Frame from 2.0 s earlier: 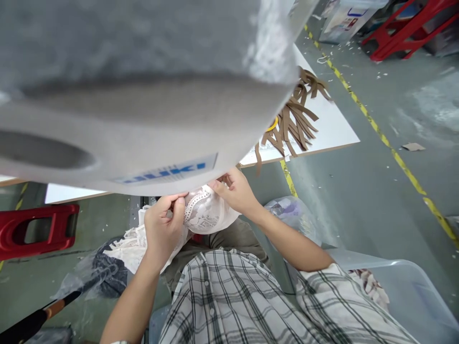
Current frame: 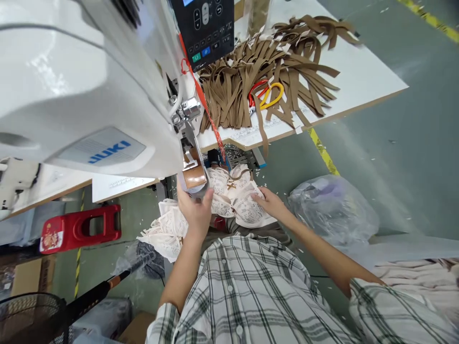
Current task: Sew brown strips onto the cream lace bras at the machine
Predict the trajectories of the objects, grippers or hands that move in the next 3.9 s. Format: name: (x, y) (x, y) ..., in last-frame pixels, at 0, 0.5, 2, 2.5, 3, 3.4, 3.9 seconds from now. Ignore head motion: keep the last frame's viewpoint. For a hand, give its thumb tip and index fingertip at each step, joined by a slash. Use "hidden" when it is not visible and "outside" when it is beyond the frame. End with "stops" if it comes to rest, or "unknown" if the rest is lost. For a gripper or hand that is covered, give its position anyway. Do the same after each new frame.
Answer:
cream lace bra: (240, 201) (232, 187) stops
metal bobbin case: hidden hidden (213, 212) (198, 207) (205, 209) (216, 209) (208, 205)
left hand: (212, 187)/(183, 176) (206, 187)/(194, 176) (218, 217)/(213, 208) (200, 209)/(198, 203) (208, 211)/(205, 208) (220, 209)/(221, 208) (212, 205)/(216, 207)
right hand: (252, 193)/(253, 191) (268, 194)/(270, 187) (215, 208)/(215, 206) (219, 211)/(213, 201) (225, 206)/(222, 200) (222, 216)/(222, 204) (232, 192)/(233, 190)

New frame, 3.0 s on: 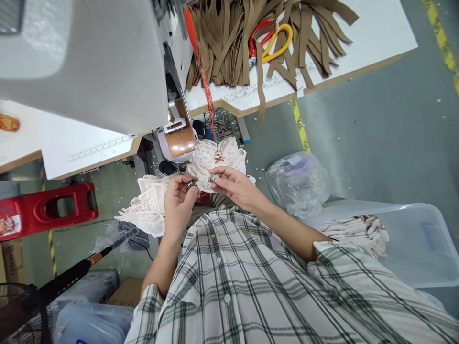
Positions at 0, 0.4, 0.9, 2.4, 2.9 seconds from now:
metal bobbin case: (191, 183) (204, 184) (194, 180) (201, 173) (198, 173)
left hand: (195, 186)/(191, 182) (209, 183)/(210, 181) (199, 179)/(203, 182) (202, 176)/(198, 168) (199, 174)/(195, 170)
right hand: (215, 179)/(210, 173) (211, 191)/(211, 178) (222, 164)/(223, 161) (212, 173)/(211, 174) (199, 182)/(201, 178)

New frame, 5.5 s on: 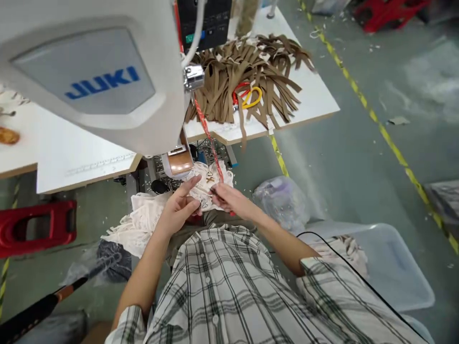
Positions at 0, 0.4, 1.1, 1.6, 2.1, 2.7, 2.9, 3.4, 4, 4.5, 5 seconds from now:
thread snips on red cord: (219, 196) (211, 195) (203, 202) (209, 194) stops
metal bobbin case: hidden hidden (191, 206) (191, 195) stops
left hand: (198, 202)/(197, 179) (197, 207)/(194, 179) (193, 210)/(186, 180) (191, 201)/(189, 198) stops
right hand: (219, 186)/(214, 194) (208, 184)/(206, 193) (191, 202)/(192, 205) (195, 195)/(197, 200) (195, 196)/(198, 202) stops

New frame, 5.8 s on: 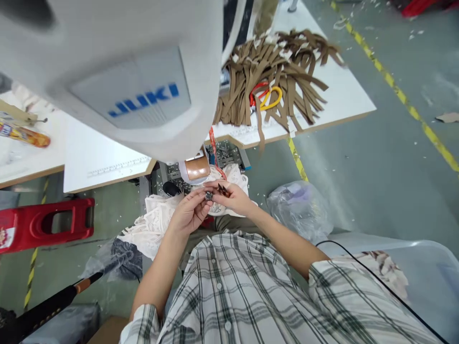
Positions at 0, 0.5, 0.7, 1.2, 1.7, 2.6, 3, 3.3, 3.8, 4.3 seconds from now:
cream lace bra: (228, 183) (228, 183) (228, 183) (228, 183) (228, 183) (209, 197) (205, 185) (212, 182) stops
thread snips on red cord: (224, 190) (214, 175) (212, 176) (243, 163) hidden hidden hidden hidden hidden hidden
left hand: (207, 192)/(207, 190) (201, 175)/(192, 174) (200, 174)/(191, 175) (198, 168)/(192, 173) unknown
right hand: (212, 196)/(205, 187) (202, 173)/(203, 177) (197, 174)/(205, 178) (239, 153)/(239, 156) (249, 168)/(251, 175) (203, 153)/(208, 157) (193, 146)/(196, 148) unknown

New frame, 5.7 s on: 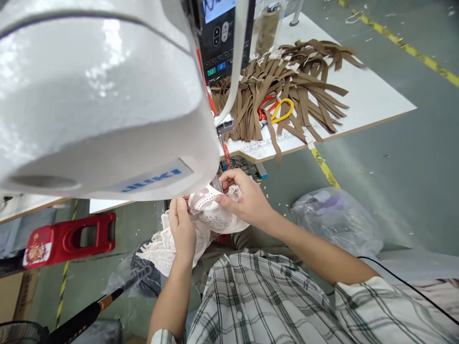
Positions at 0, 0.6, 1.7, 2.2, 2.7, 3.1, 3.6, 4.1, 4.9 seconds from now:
cream lace bra: (217, 209) (265, 231) (246, 225) (243, 225) (239, 226) (236, 225) (228, 222) (230, 221) (212, 238)
red and yellow scissors: (273, 112) (273, 112) (273, 112) (273, 112) (273, 112) (273, 112) (273, 112) (274, 112) (315, 113)
brown fabric strip: hidden (226, 220) (209, 254) (211, 261) (209, 269) (219, 238) (225, 251) (198, 230) (193, 238)
left hand: (180, 198)/(192, 199) (219, 217)/(231, 217) (198, 279)/(200, 299) (206, 293)/(202, 308) (204, 302)/(201, 313) (209, 260)/(186, 245) (223, 249)/(229, 258) (201, 238)/(202, 230) (195, 240)/(200, 242)
right hand: (213, 197)/(220, 183) (246, 214)/(235, 211) (260, 235)/(252, 242) (252, 239)/(248, 241) (243, 262)/(238, 259) (242, 257)/(240, 255) (236, 247)/(236, 251) (289, 122)/(275, 115) (297, 131)/(316, 105)

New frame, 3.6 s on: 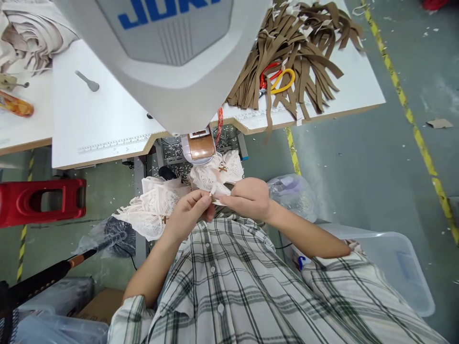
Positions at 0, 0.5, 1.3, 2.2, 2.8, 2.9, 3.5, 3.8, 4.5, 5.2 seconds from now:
cream lace bra: (217, 175) (218, 176) (199, 188) (194, 186) (200, 183) (201, 183) (202, 186) (202, 186) (202, 188) (212, 181)
red and yellow scissors: (275, 80) (276, 76) (312, 84) (299, 179) (224, 192) (224, 192) (229, 190) (220, 194) (229, 189) (289, 87)
brown fabric strip: (210, 200) (185, 183) (180, 188) (180, 182) (184, 187) (185, 186) (187, 184) (186, 185) (185, 185) (191, 184)
left hand: (210, 197)/(213, 207) (187, 189)/(188, 184) (181, 189)/(186, 193) (181, 185)/(187, 180) (187, 189)/(194, 189) (187, 188)/(194, 189) (186, 187)/(192, 182) (186, 187)/(193, 183) (184, 186)/(191, 188) (189, 192)/(200, 179)
right hand: (221, 197)/(221, 201) (291, 83)/(279, 74) (294, 98)/(317, 73) (273, 193)/(270, 173) (230, 202)/(220, 188) (231, 202)/(221, 188) (236, 200)/(228, 184) (230, 206)/(222, 189) (240, 196)/(232, 183) (229, 163)/(234, 137)

